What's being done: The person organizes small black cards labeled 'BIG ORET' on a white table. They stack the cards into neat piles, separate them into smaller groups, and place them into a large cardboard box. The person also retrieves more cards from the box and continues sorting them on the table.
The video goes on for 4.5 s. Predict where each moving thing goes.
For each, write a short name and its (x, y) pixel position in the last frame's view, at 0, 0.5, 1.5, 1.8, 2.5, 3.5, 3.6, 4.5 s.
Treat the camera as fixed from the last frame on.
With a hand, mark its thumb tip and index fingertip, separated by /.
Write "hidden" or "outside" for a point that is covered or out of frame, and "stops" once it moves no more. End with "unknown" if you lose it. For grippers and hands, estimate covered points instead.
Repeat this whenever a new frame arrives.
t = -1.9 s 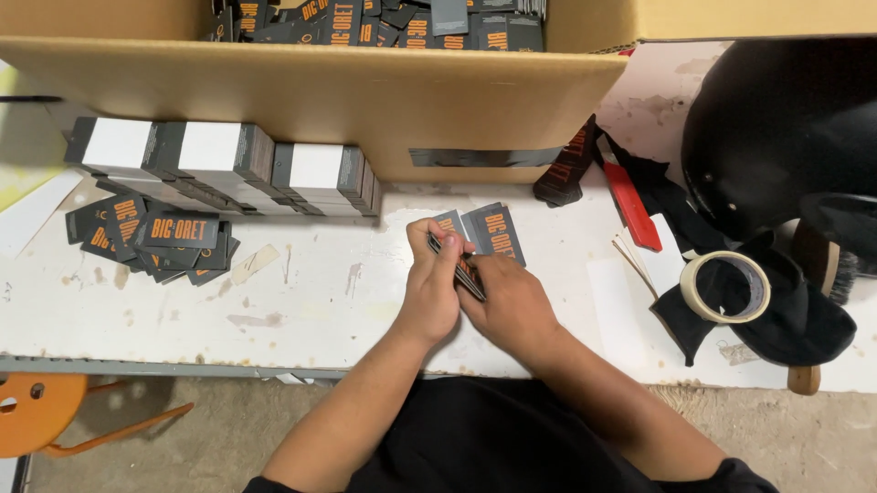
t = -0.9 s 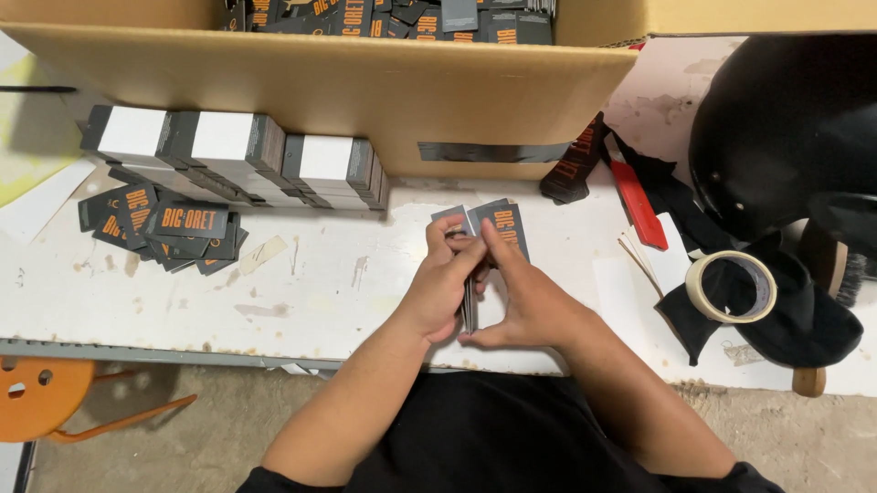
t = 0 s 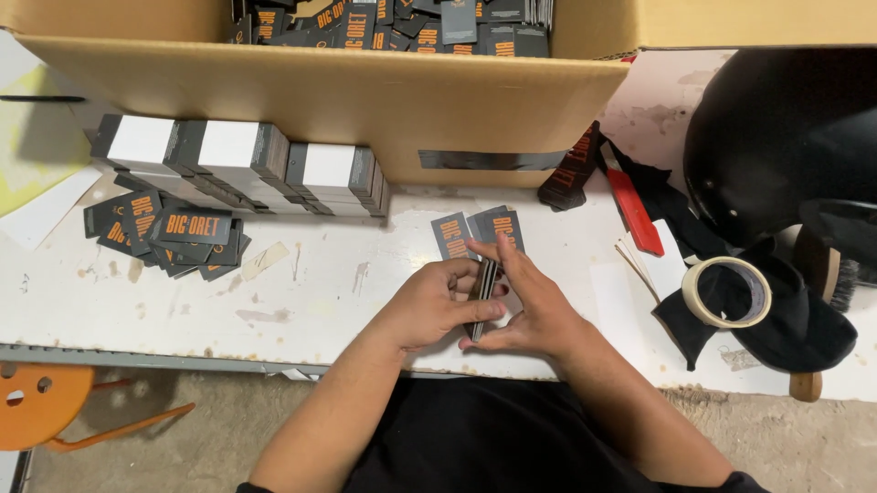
stack of black BIG ORET cards: (484, 297) (473, 302) (480, 265) (483, 257) (477, 284) (477, 289) (481, 289) (479, 296)
left hand: (505, 312)/(499, 285) (496, 309)/(494, 297) (465, 264)/(469, 267) (464, 255)/(470, 258) (457, 273)/(461, 271) (489, 275)/(468, 220) (495, 280)/(475, 224) (491, 318)/(469, 302)
right hand: (464, 337)/(501, 233) (482, 304)/(476, 275) (482, 266)/(488, 262) (484, 257)/(491, 256) (494, 282)/(491, 285) (456, 335)/(481, 228) (459, 337)/(482, 236) (453, 354)/(482, 235)

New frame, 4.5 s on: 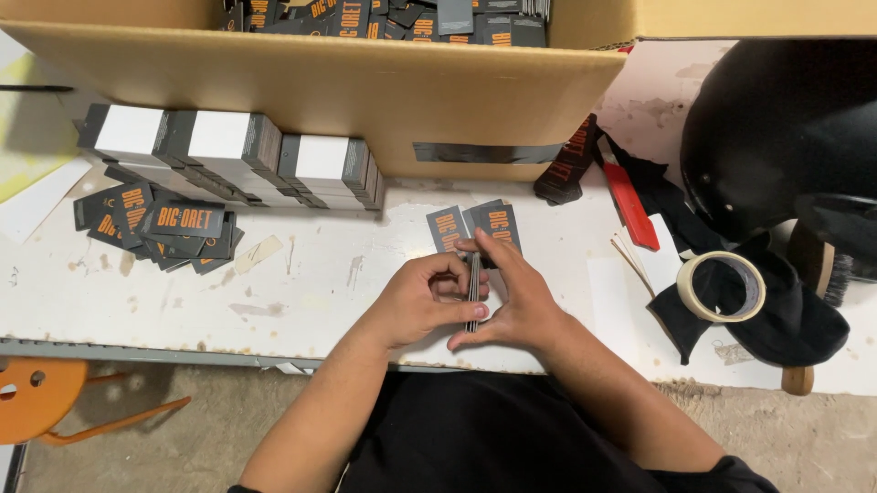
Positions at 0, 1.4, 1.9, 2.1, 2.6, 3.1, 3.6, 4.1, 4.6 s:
stack of black BIG ORET cards: (474, 290) (409, 243) (401, 241) (397, 242) (408, 260) (398, 265) (425, 258) (425, 269) (439, 275)
small pile of black BIG ORET cards: (493, 227) (480, 239) (473, 242) (478, 243) (432, 245) (481, 248) (445, 272) hidden hidden
single black BIG ORET card: (449, 233) (449, 233) (449, 233) (449, 233) (417, 255) hidden hidden hidden hidden
left hand: (486, 312)/(464, 296) (420, 255)/(401, 253) (412, 247)/(392, 248) (408, 244)/(388, 247) (419, 263)/(401, 265) (396, 276)/(384, 216) (416, 250)/(415, 227) (422, 259)/(406, 220) (451, 288)/(423, 230)
right hand: (448, 348)/(477, 229) (479, 247)/(502, 212) (467, 255)/(491, 209) (474, 246)/(491, 220) (436, 249)/(448, 231) (493, 242)/(487, 223) (436, 276)/(458, 274) (442, 348)/(451, 291) (441, 320)/(456, 291)

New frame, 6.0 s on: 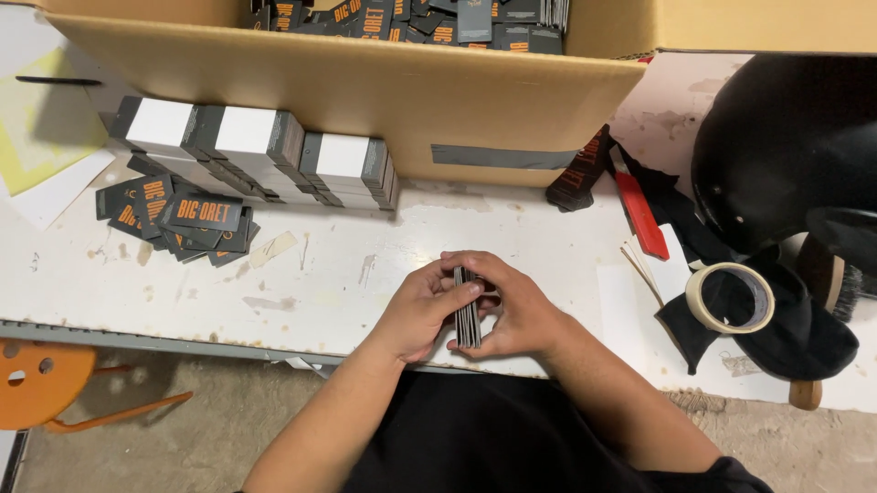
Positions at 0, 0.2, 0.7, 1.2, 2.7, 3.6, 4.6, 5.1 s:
stack of black BIG ORET cards: (466, 307) (476, 286) (463, 308) (445, 290) (461, 253) (467, 249) (473, 241) (465, 255)
left hand: (484, 282)/(484, 268) (497, 328)/(488, 285) (491, 294)/(488, 267) (460, 297)/(463, 284) (458, 259)/(453, 244) (440, 247)/(448, 252) (429, 233)/(450, 217) (448, 259)/(444, 245)
right hand: (446, 350)/(461, 261) (450, 346)/(472, 243) (445, 343)/(456, 262) (437, 341)/(449, 256) (487, 258)/(482, 248) (483, 250)/(482, 244) (482, 262)/(485, 243) (482, 261)/(484, 241)

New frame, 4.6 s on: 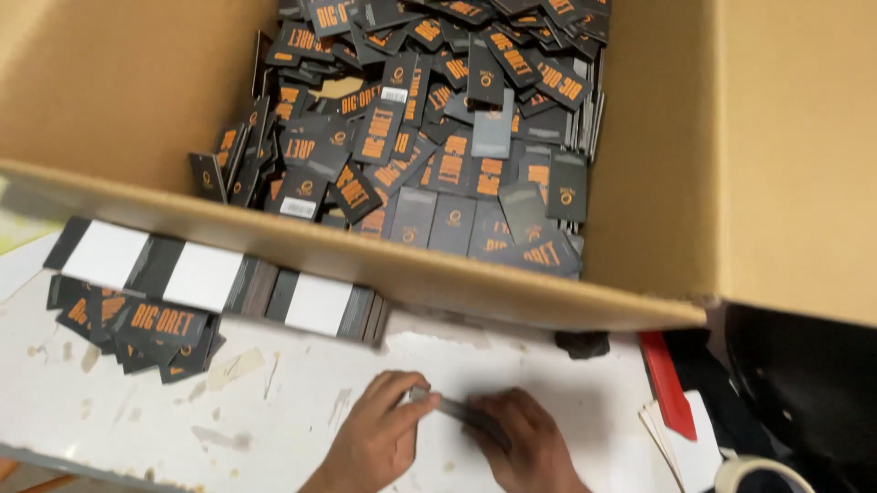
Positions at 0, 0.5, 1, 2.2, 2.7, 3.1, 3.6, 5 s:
stack of black BIG ORET cards: (462, 414) (453, 405) (446, 377) stops
large loose bunch of black BIG ORET cards: hidden hidden hidden hidden hidden hidden (460, 5) outside
left hand: (408, 408)/(435, 398) (433, 402)/(432, 377) (406, 383)/(425, 344) (330, 104)/(358, 96) (401, 52)/(400, 39) (427, 31)/(409, 38) (436, 51)/(430, 29) (442, 25)/(432, 16)
right hand: (471, 427)/(477, 404) (472, 419)/(477, 392) (465, 388)/(465, 357) unknown

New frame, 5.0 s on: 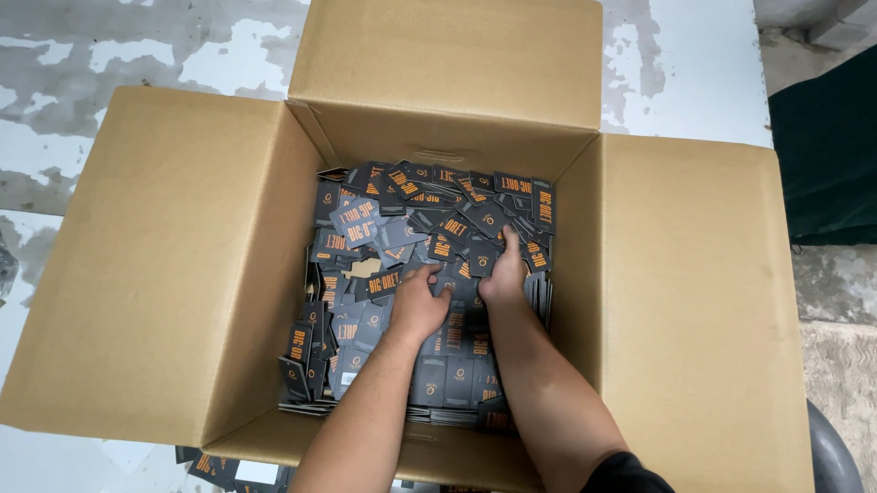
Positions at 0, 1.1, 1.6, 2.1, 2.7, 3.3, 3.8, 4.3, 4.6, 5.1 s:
large loose bunch of black BIG ORET cards: (463, 249) (457, 247) (448, 246) (445, 250) (450, 275) (505, 400) outside outside outside outside
left hand: (449, 290)/(440, 269) (463, 295)/(455, 275) (439, 269)/(411, 260) (387, 246)/(387, 250) (395, 287)/(380, 286) (430, 457)/(438, 442) outside outside outside outside
right hand: (501, 221)/(496, 241) (495, 208)/(505, 227) (491, 224)/(506, 238) (473, 268)/(491, 263) (467, 290)/(489, 280) (542, 476)/(567, 463) outside outside outside outside

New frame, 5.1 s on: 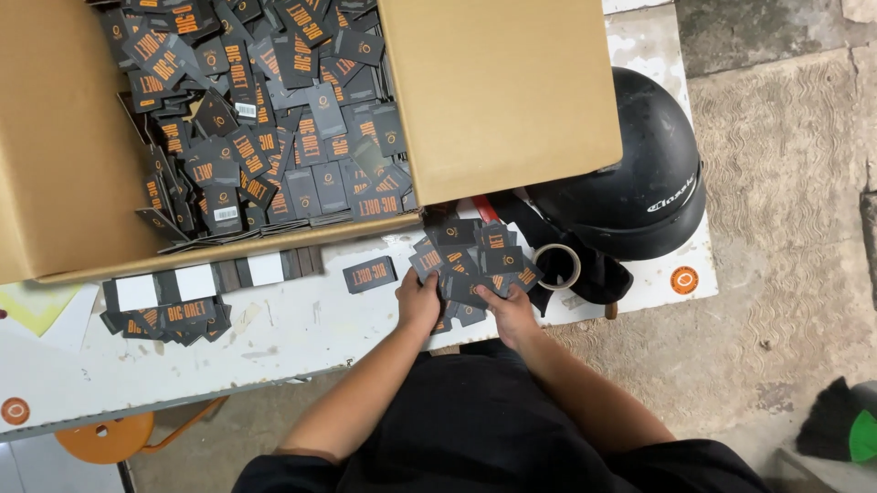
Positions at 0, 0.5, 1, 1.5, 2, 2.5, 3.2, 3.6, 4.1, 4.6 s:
large loose bunch of black BIG ORET cards: (473, 266) (484, 255) (485, 249) (479, 257) stops
left hand: (434, 275)/(428, 270) (452, 275)/(432, 251) (442, 286)/(431, 248) (399, 313)/(400, 319) (391, 327)/(393, 327) (381, 325)/(386, 328) (364, 317)/(355, 299) (360, 302)/(365, 287) (360, 292)/(355, 285) (367, 316)/(369, 300)
right hand: (476, 285)/(486, 282) (481, 266)/(497, 280) (474, 292)/(514, 284) (445, 311)/(453, 316) (435, 315)/(441, 313) (448, 326)/(447, 327) (403, 318)/(405, 312) (385, 301)/(373, 282) (374, 291)/(372, 280) (384, 313)/(385, 292)

